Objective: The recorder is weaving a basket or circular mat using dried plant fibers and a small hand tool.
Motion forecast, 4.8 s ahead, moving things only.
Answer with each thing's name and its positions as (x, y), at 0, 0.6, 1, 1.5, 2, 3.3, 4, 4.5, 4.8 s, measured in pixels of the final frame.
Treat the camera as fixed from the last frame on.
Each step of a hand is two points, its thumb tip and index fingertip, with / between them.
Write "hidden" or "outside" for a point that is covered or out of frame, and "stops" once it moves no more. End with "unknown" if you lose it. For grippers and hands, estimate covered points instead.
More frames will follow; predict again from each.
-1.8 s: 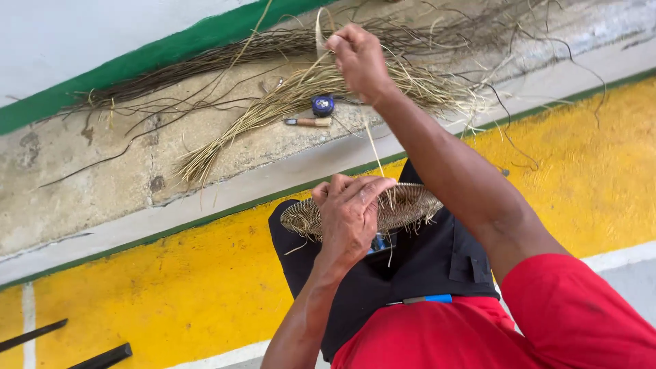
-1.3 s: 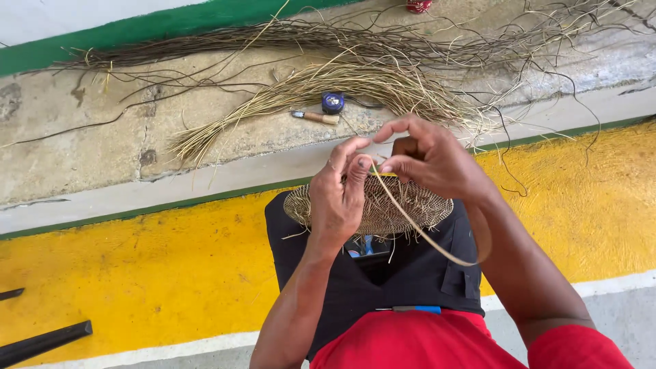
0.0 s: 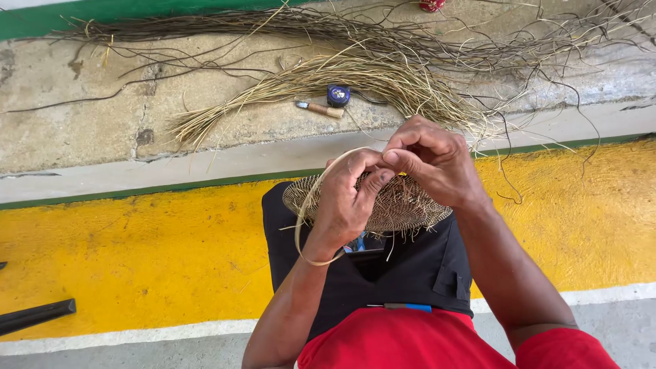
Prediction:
long pale weaving strand: (299, 241) (382, 284) (375, 275) (345, 243) (525, 115) (373, 97) (389, 143) (371, 130) (375, 132)
left hand: (388, 166)/(385, 162) (391, 180)/(391, 176) (387, 173)/(384, 172) (378, 148)/(381, 146) (399, 168)/(400, 160) (388, 154)/(381, 160) (385, 162)/(384, 161) (387, 185)/(378, 178) (387, 191)/(379, 179)
right hand: (386, 160)/(388, 155) (397, 163)/(394, 158) (392, 165)/(391, 152) (419, 175)/(418, 164) (474, 36)/(454, 53) (458, 186)/(451, 187) (444, 219)/(445, 211) (421, 187)/(430, 178) (419, 186)/(429, 173)

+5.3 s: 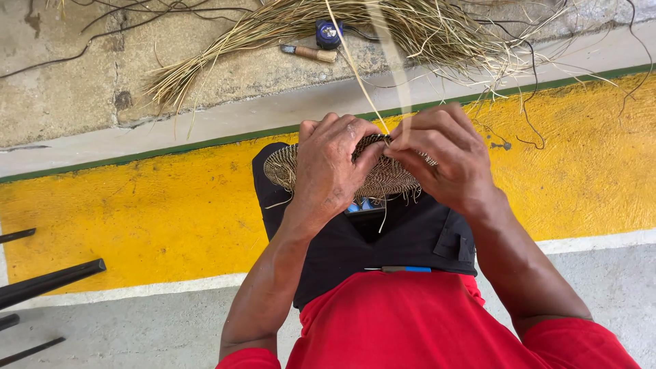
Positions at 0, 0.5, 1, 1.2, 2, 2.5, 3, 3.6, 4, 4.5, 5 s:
round woven fiber mat: (361, 170) (362, 170) (361, 169) (358, 171) (362, 155) (364, 145) (377, 153) (376, 148) (380, 148) stops
long pale weaving strand: (355, 72) (365, 96) (357, 87) (355, 84) (384, 226) (333, 184) (368, 90) (352, 79) (352, 88) (367, 85) (393, 116)
blue-handled awl: (402, 269) (402, 269) (402, 269) (402, 269) (385, 273) (391, 272) (433, 170) (414, 169) (419, 176) (427, 171) (432, 173)
right hand: (389, 151)/(399, 139) (384, 144)/(397, 136) (390, 149)/(401, 138) (388, 152)/(396, 142) (400, 262)/(397, 255) (406, 279)/(406, 274) (437, 189)/(438, 186) (421, 183)/(420, 179) (428, 178)/(425, 177) (436, 186)/(438, 180) (445, 174)/(438, 174)

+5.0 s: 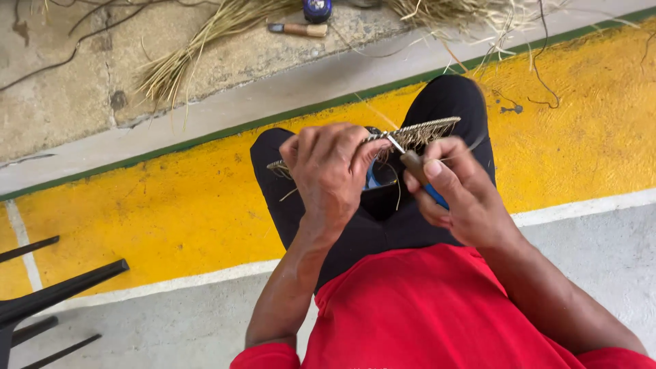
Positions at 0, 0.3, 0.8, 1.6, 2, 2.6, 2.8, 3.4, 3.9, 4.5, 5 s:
long pale weaving strand: (374, 111) (345, 91) (356, 82) (348, 88) (379, 103) (392, 113) (357, 69) (363, 76) (374, 83) (505, 154) (508, 190)
blue-handled awl: (418, 171) (410, 167) (407, 167) (403, 169) (403, 163) (401, 169) (396, 163) (394, 165) (396, 165) (410, 183) (431, 243)
left hand: (380, 141)/(363, 131) (381, 143)/(360, 136) (380, 142)/(359, 134) (375, 144)/(353, 137) (371, 143)/(353, 135) (371, 144)/(351, 134) (370, 143)/(347, 136) (368, 143)/(347, 135) (363, 143)/(341, 134) (363, 133)/(339, 127) (368, 94)/(337, 83)
right hand: (434, 168)/(428, 167) (425, 175)/(428, 169) (425, 176)/(427, 171) (421, 177)/(423, 170) (425, 168)/(422, 164) (421, 167)/(419, 165) (416, 174)/(420, 168) (414, 173)/(419, 167) (417, 171)/(420, 166) (429, 190)/(431, 180) (447, 231)/(446, 224)

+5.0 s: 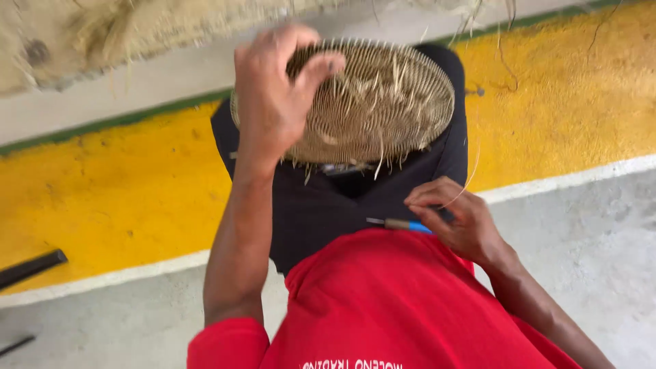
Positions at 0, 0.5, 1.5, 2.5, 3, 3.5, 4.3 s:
round woven fiber mat: (344, 103) (336, 121) (349, 135) (346, 136) (345, 134) (347, 134) (353, 127)
long pale weaving strand: (472, 174) (336, 21) (385, 11) (378, 24) (389, 29) (492, 194) (394, 228)
left hand: (349, 63)/(317, 49) (332, 95)/(318, 77) (352, 113)/(375, 83) (357, 118)/(379, 83) (355, 121)/(378, 86) (348, 129)/(385, 96) (352, 125)/(384, 94)
right hand: (414, 215)/(414, 207) (380, 94)/(389, 89) (375, 121)/(388, 109) (375, 121)/(385, 109) (375, 124)/(382, 115) (390, 97)/(380, 84) (360, 29)/(371, 42)

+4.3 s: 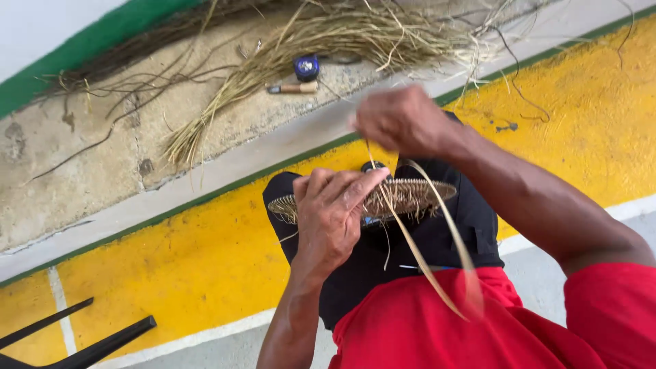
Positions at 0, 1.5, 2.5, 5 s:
long pale weaving strand: (430, 277) hidden (312, 109) hidden
left hand: (365, 197)/(386, 171) (362, 153)/(356, 139) (358, 158)/(359, 151) (360, 167)/(353, 154)

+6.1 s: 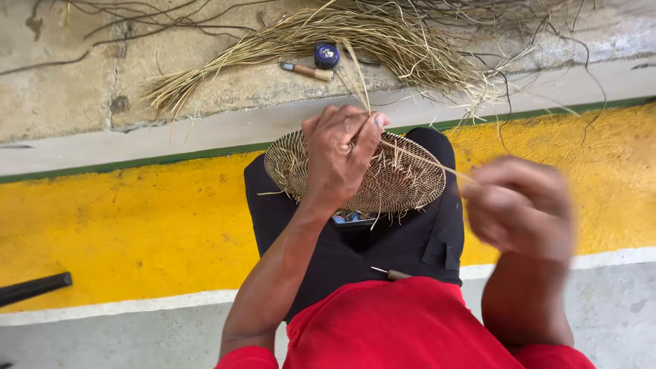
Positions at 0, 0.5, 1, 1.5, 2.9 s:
round woven fiber mat: (361, 172) (355, 173) (355, 174) (355, 174) (376, 174)
long pale weaving strand: (420, 159) (366, 72) (397, 68) (405, 110) (337, 70)
left hand: (381, 121)/(386, 121) (374, 135)/(377, 125) (365, 143)/(387, 119) (371, 145)/(389, 122) (372, 170)/(380, 162)
right hand: (486, 187)/(463, 188) (404, 152)/(415, 147) (403, 145)/(411, 140) (390, 147)/(394, 140) outside

